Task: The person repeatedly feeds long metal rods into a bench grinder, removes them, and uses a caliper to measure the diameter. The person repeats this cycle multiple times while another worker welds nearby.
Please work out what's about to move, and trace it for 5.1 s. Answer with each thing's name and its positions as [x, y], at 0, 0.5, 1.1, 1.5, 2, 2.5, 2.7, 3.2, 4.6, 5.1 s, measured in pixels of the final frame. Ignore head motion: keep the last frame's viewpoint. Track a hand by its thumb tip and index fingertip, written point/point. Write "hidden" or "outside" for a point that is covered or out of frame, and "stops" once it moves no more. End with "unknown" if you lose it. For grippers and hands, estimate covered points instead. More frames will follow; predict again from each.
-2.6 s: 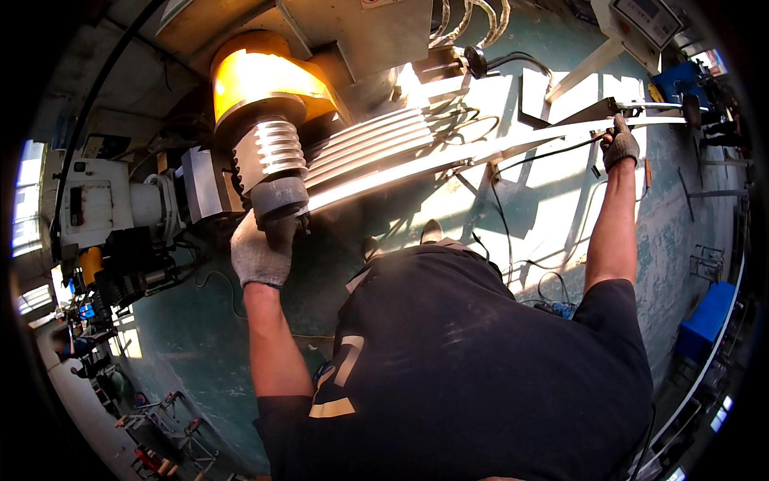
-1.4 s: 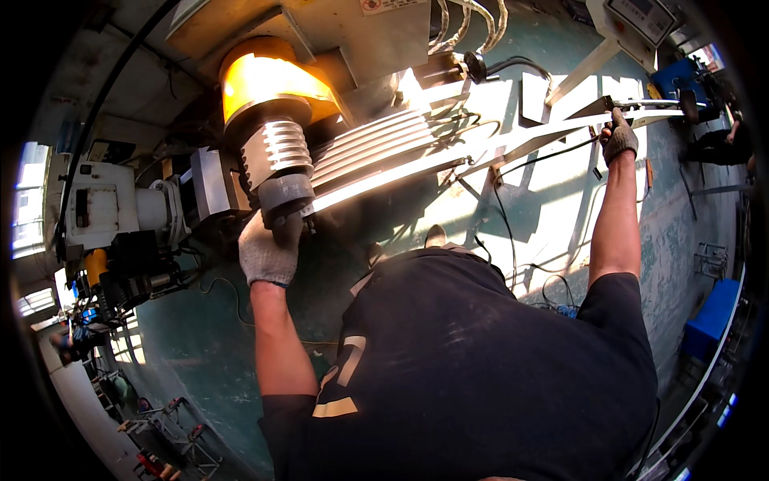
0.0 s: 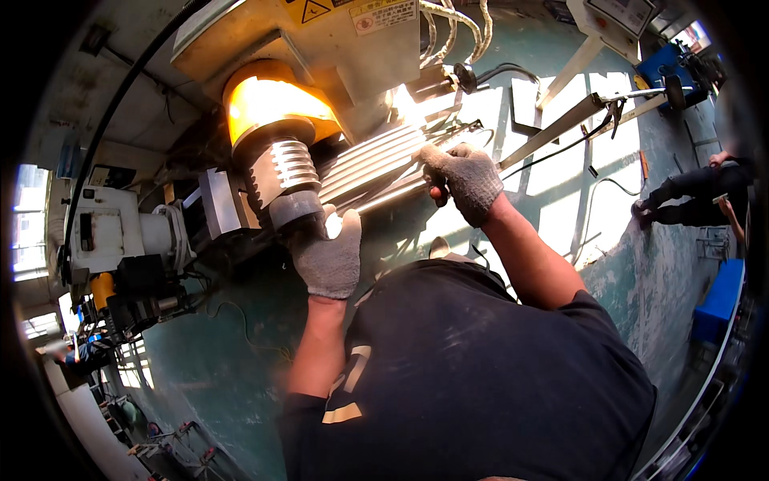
tape measure: [333, 224] [383, 167] [358, 160] [369, 170] [357, 161] stops
left hand: [349, 216]/[331, 210] [393, 167]/[377, 149] [381, 160]/[364, 139] [396, 173]/[389, 153] [443, 166]/[446, 147] [437, 143]/[435, 121] [438, 143]/[438, 120] [443, 137]/[437, 123] [445, 139]/[439, 128] [444, 140]/[439, 129]
right hand: [420, 149]/[432, 169] [399, 158]/[406, 183] [426, 219]/[427, 218] [471, 307]/[476, 279] outside [516, 239]/[518, 223] [512, 255]/[512, 248] [517, 291]/[518, 291] [503, 287]/[502, 288] [501, 286]/[501, 287]

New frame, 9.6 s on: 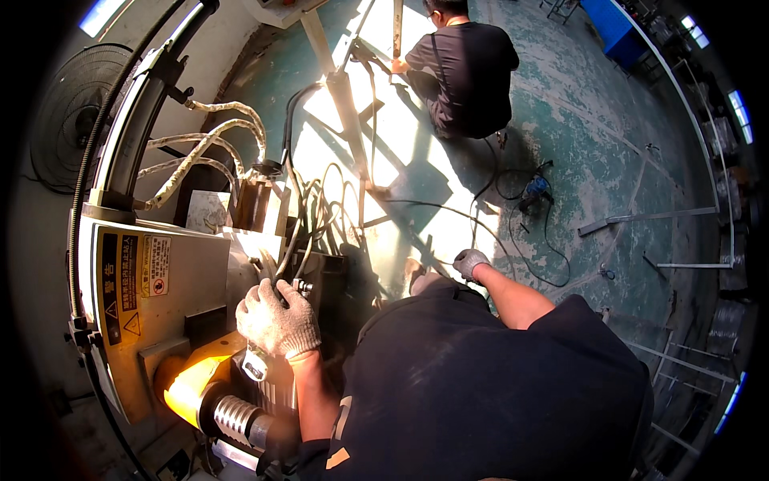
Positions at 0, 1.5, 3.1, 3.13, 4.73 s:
left hand: [278, 283]/[267, 283] [280, 283]/[268, 281] [291, 250]/[287, 255] [298, 245]/[294, 247] [381, 254]/[376, 257]
right hand: [455, 263]/[456, 263] [458, 268]/[459, 267] [482, 324]/[482, 324] [483, 323]/[482, 323] [484, 332]/[482, 336]

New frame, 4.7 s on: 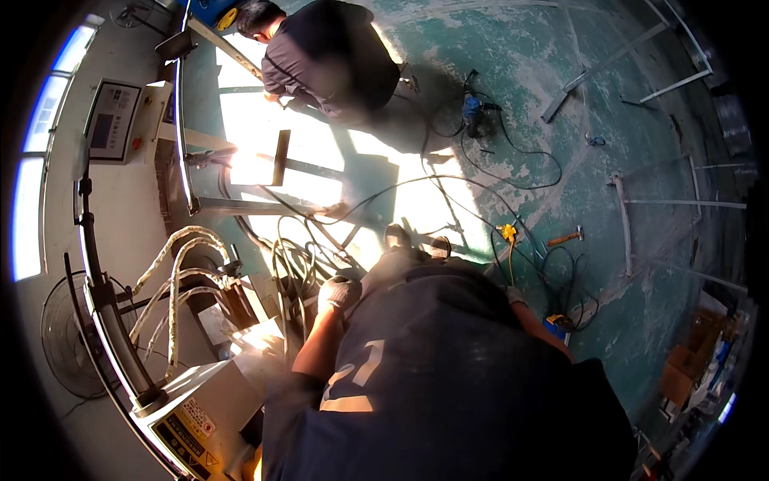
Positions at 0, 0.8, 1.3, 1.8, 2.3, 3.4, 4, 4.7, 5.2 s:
left hand: [351, 288]/[349, 292] [358, 278]/[356, 279] [345, 279]/[343, 280] [361, 282]/[361, 286] [366, 275]/[362, 280] [355, 281]/[354, 281] [352, 274]/[348, 277] [347, 268]/[350, 273] [353, 268]/[354, 270]
right hand: [492, 290]/[495, 292] [489, 245]/[488, 244] [475, 229]/[482, 228] [469, 190]/[467, 191] [463, 187]/[466, 187] [467, 193]/[466, 193] [480, 215]/[483, 212] [486, 257]/[488, 255] [487, 235]/[491, 235]

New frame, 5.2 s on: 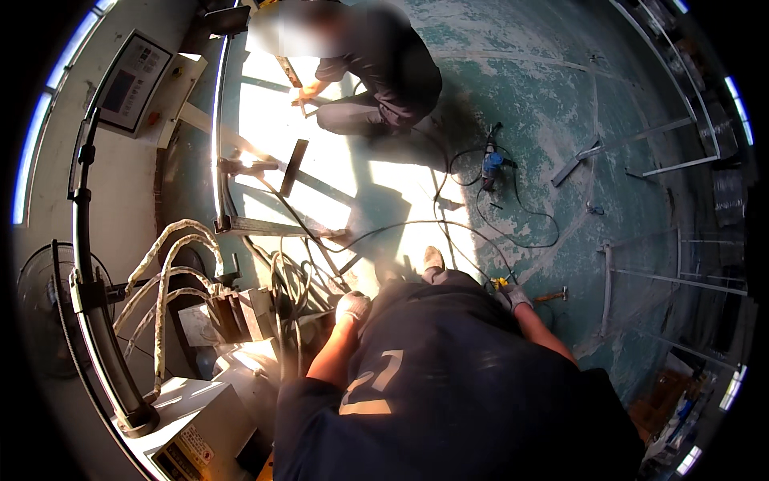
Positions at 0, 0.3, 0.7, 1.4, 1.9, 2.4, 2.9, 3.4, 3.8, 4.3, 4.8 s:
right hand: [495, 295]/[496, 294] [495, 283]/[498, 283] [495, 271]/[495, 268] [497, 269]/[501, 266] [496, 264]/[499, 260] [495, 265]/[496, 261] stops

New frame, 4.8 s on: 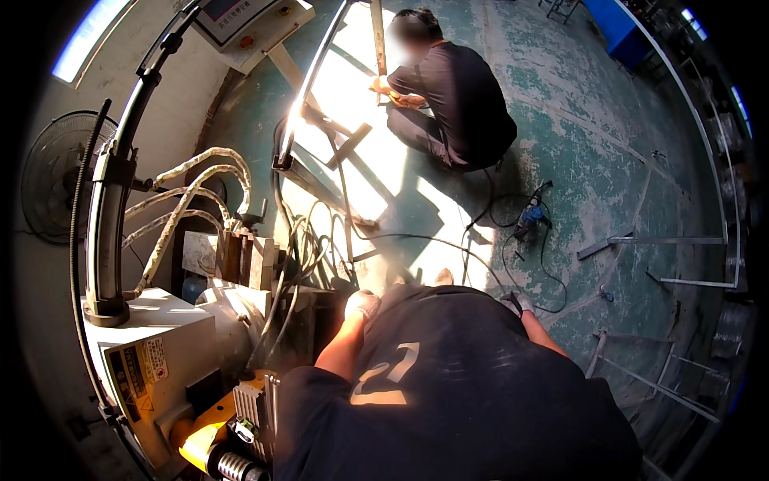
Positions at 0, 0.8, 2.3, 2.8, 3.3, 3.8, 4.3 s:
right hand: [500, 303]/[501, 300] [492, 298]/[494, 300] [493, 299]/[494, 297] [492, 297]/[494, 295] [495, 299]/[497, 296] [498, 293]/[498, 291] [473, 257]/[472, 255]

